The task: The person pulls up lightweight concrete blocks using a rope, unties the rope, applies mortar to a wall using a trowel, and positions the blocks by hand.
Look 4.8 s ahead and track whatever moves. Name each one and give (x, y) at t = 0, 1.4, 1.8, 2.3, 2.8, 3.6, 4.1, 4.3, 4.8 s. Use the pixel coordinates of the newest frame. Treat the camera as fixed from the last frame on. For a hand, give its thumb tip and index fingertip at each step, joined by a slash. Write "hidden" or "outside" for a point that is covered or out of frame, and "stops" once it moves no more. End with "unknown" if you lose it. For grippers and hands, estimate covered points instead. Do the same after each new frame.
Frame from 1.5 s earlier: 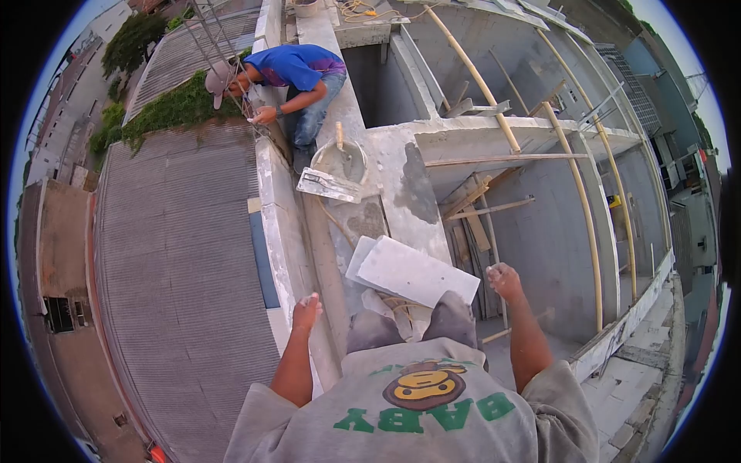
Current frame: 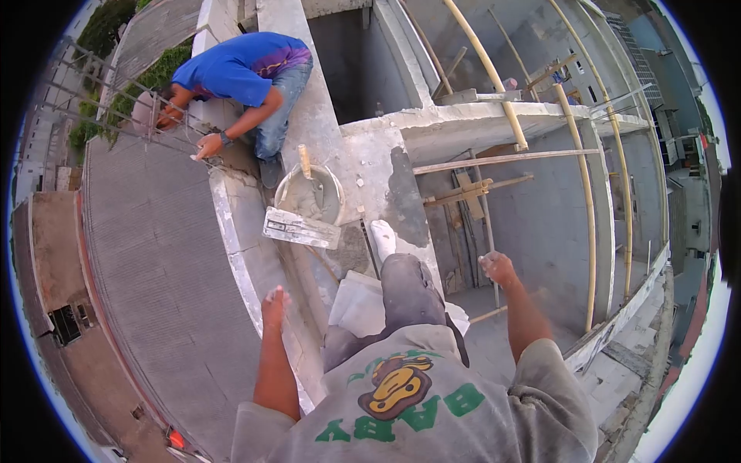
left hand: (280, 286)/(282, 289) (306, 119)/(307, 128) (293, 115)/(294, 125) (310, 83)/(311, 94) outside/(380, 4) outside outside outside outside
right hand: (482, 258)/(485, 264) (518, 172)/(519, 180) (520, 117)/(521, 125) (511, 142)/(514, 142) (535, 38)/(537, 42) (504, 13)/(505, 19) outside outside outside

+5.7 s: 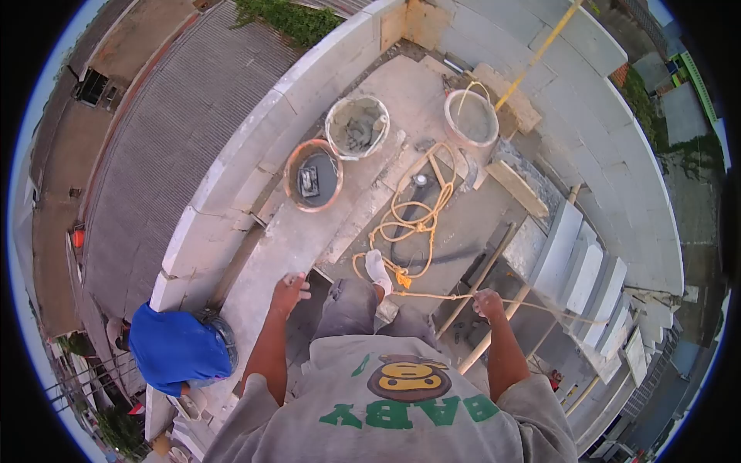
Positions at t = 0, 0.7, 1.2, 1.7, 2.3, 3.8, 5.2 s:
square-bladed mortar trowel: (362, 132) (362, 132) (367, 124) (355, 101) (340, 118) (292, 262) (285, 407)
left hand: (302, 274)/(303, 278) (305, 317)/(310, 328) (316, 230)/(321, 240) (319, 223)/(328, 234) (353, 283)/(358, 286) (435, 393)/(441, 385) (400, 459)/(403, 453)
right hand: (472, 295)/(474, 299) (397, 132)/(407, 136) (362, 124)/(367, 131) (367, 102)/(376, 108) (368, 118)/(368, 107) (317, 244)/(316, 233) (298, 407)/(296, 399)

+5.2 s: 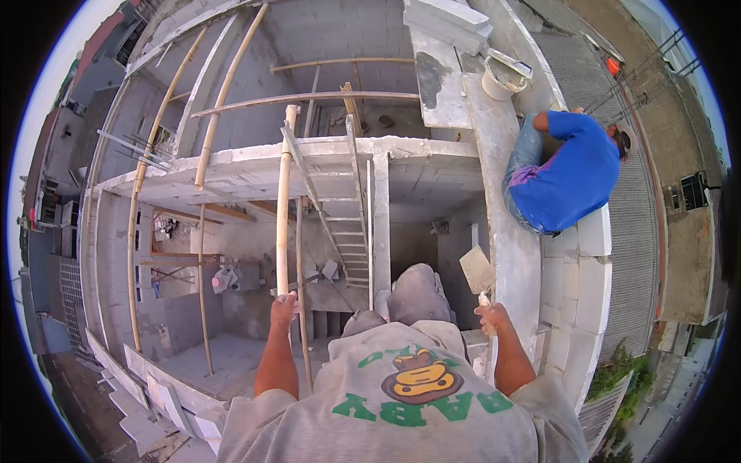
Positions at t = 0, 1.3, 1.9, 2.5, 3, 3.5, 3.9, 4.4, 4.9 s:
square-bladed mortar trowel: (477, 273) (469, 155) (491, 69) (526, 6) outside outside outside outside outside
left hand: (293, 292)/(294, 296) (316, 96)/(312, 106) (404, 6)/(399, 13) outside outside outside outside outside outside
right hand: (476, 311)/(480, 314) (459, 169)/(461, 180) (480, 74)/(483, 83) (529, 9)/(538, 16) outside outside outside outside outside

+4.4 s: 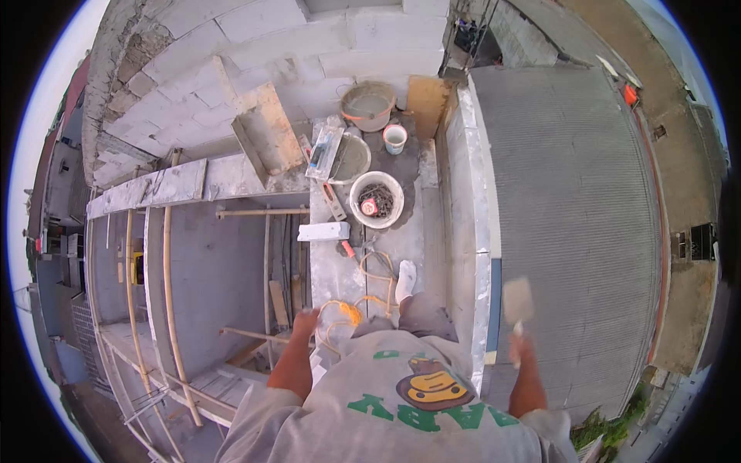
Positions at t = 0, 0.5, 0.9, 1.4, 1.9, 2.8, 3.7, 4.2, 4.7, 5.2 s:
square-bladed mortar trowel: (518, 302) (485, 184) (481, 189) (426, 129) (440, 141) (382, 105) (347, 131) (343, 137) (354, 151) (347, 162)
plastering float with blue handle: (324, 152) (324, 152) (324, 152) (324, 152) (325, 145) (332, 127) (335, 152) (353, 158) (310, 174) (318, 167)
left hand: (316, 307)/(316, 316) (319, 275)/(317, 282) (306, 206)/(297, 213) (314, 151)/(299, 150) (323, 150)/(315, 151) (323, 127)/(330, 126) (326, 153)/(335, 155) (340, 160)/(347, 161) (303, 181)/(307, 172) (313, 170)/(320, 167)
right hand: (511, 337)/(511, 342) (498, 227)/(510, 223) (498, 215)/(502, 219) (445, 139)/(454, 139) (453, 140)/(461, 141) (406, 100)/(403, 95) (378, 128)/(369, 124) (370, 142)/(363, 135) (383, 140)/(373, 136) (380, 149)/(369, 146)

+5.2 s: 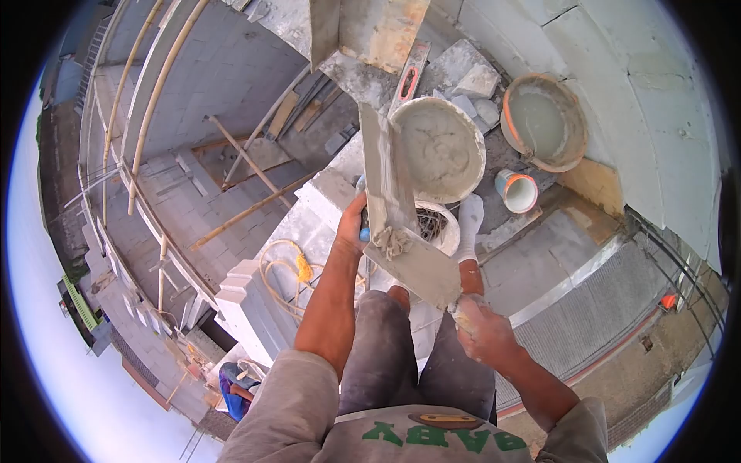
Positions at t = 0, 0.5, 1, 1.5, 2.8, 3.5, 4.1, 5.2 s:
square-bladed mortar trowel: (417, 267) (397, 267) (421, 219) (424, 220) (561, 192) (551, 133) (551, 128) (608, 260)
plastering float with blue handle: (386, 179) (369, 209) (372, 205) (362, 261) (481, 236) (497, 214) (497, 216) (526, 232)
left hand: (369, 193)/(384, 192) (352, 228)/(362, 212) (355, 224)/(364, 206) (341, 273)/(348, 260) (436, 241)/(431, 243) (459, 231)/(453, 235) (459, 233)/(452, 236) (481, 228)/(472, 229)
right hand: (461, 330)/(462, 300) (444, 326)/(447, 306) (468, 294)/(474, 260) (465, 291)/(470, 261) (560, 250)/(571, 245) (567, 169)/(567, 166) (564, 179)/(573, 170) (580, 271)/(580, 277)

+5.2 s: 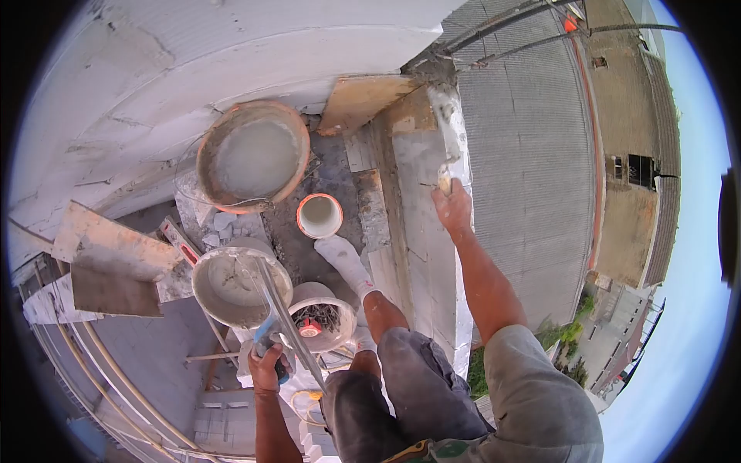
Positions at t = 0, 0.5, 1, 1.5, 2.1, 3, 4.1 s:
square-bladed mortar trowel: (447, 137) (453, 116) (483, 119) (475, 115) (474, 121) (388, 218) (265, 247)
plastering float with blue handle: (285, 322) (306, 298) (301, 301) (309, 297) (287, 267) (261, 158) (230, 203)
left hand: (275, 345)/(277, 347) (298, 322)/(297, 325) (292, 322)/(291, 322) (300, 320)/(301, 321) (278, 288)/(286, 285) (255, 178)/(265, 179) (209, 323)/(202, 331)
right hand: (436, 190)/(447, 189) (434, 161)/(435, 166) (472, 150)/(473, 160) (471, 153)/(483, 157) (470, 161)/(483, 161) (413, 267)/(424, 263) (327, 273)/(313, 257)

